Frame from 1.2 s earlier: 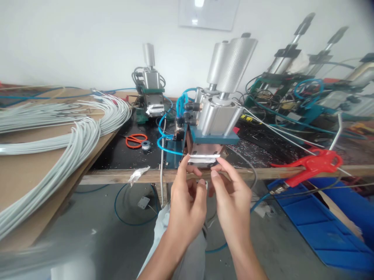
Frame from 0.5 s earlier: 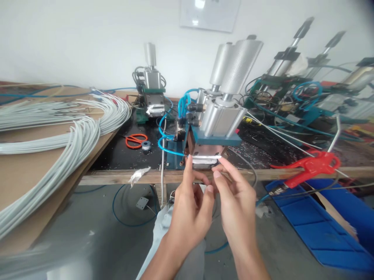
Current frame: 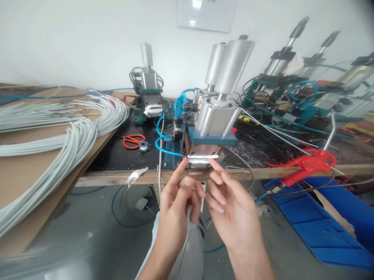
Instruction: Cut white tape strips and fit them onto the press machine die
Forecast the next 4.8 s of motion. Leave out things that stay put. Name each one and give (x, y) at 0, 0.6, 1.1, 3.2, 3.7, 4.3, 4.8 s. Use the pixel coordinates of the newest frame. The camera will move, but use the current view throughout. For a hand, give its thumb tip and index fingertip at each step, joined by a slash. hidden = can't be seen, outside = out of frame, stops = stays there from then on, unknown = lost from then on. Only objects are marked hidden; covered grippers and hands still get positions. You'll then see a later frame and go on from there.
white tape roll on dark spool: (144, 145) (144, 145) (144, 145) (139, 148) (136, 154) outside outside
left hand: (192, 177)/(187, 160) (187, 176)/(197, 160) (191, 171)/(202, 159) (140, 149)/(133, 144) (146, 162)/(141, 159) outside/(194, 272) outside
right hand: (222, 171)/(214, 159) (220, 172)/(206, 159) (221, 169)/(207, 161) unknown

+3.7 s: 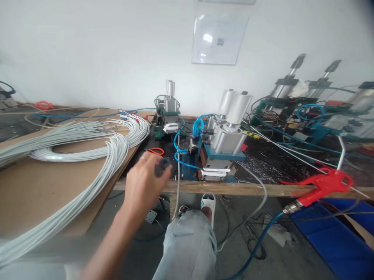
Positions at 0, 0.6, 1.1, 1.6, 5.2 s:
white tape roll on dark spool: (164, 164) outside outside outside outside
left hand: (171, 171)/(166, 168) outside/(212, 272) outside outside outside

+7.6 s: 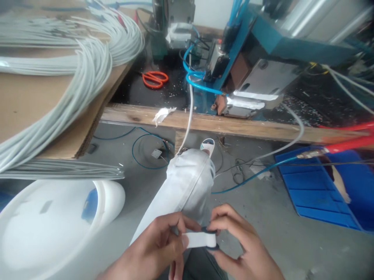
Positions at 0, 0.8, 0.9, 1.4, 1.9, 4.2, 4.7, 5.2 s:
white tape roll on dark spool: (211, 239) (209, 254) (212, 251) (211, 240) (209, 236) hidden hidden (155, 202)
red-handled scissors: (154, 79) (154, 79) (154, 79) (154, 79) (154, 79) (148, 90) (174, 137) (207, 194)
left hand: (193, 232)/(187, 243) (190, 237)/(183, 246) (190, 236)/(183, 245) (187, 234)/(185, 242) (178, 224)/(164, 239) unknown
right hand: (215, 242)/(210, 236) (227, 262)/(217, 259) (229, 262)/(218, 256) (226, 246)/(217, 242) (215, 242)/(211, 236) (146, 92)/(152, 88) unknown

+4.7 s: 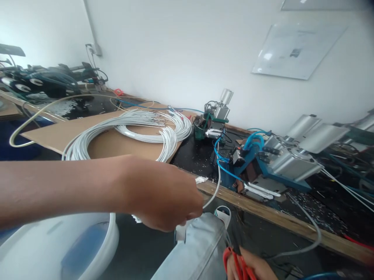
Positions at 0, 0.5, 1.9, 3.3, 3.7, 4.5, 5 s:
white tape roll on dark spool: (181, 233) (199, 243) hidden (219, 279) outside (193, 264) (167, 279)
red-handled scissors: (204, 198) (228, 272) outside outside outside (202, 204) (192, 166)
cut white tape strip: hidden hidden hidden hidden (234, 242) (191, 218) (161, 231)
left hand: (176, 212)/(171, 222) (195, 218)/(194, 232) (215, 241)/(212, 252) (211, 241)/(213, 256) (221, 240)/(219, 245) (194, 265)/(191, 226) outside/(165, 241)

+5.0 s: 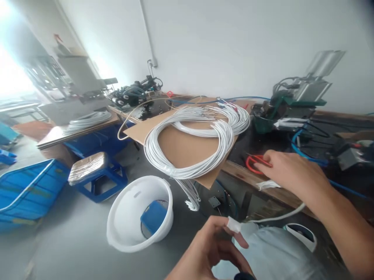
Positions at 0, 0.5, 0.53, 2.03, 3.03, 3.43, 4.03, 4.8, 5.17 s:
white tape roll on dark spool: (243, 277) (250, 243) (252, 244) (276, 168) stops
red-handled scissors: (257, 163) (263, 159) stops
cut white tape strip: (234, 226) (229, 198) (230, 197) outside outside outside outside outside outside
left hand: outside/(239, 238) (255, 238)/(232, 201) (256, 237)/(232, 199) outside outside outside outside outside outside
right hand: (258, 161)/(269, 167) (277, 250)/(264, 240) (277, 250)/(264, 240) outside outside outside outside outside outside

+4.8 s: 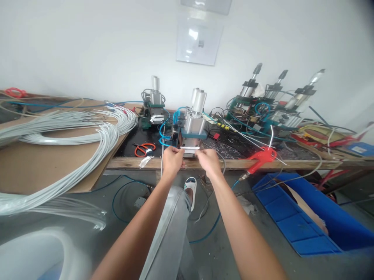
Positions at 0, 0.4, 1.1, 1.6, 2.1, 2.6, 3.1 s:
right hand: (196, 150)/(197, 159) (196, 149)/(198, 158) (193, 150)/(200, 158) (197, 152)/(201, 161) (190, 160)/(188, 149) (194, 160)/(193, 149) (195, 162)/(195, 149)

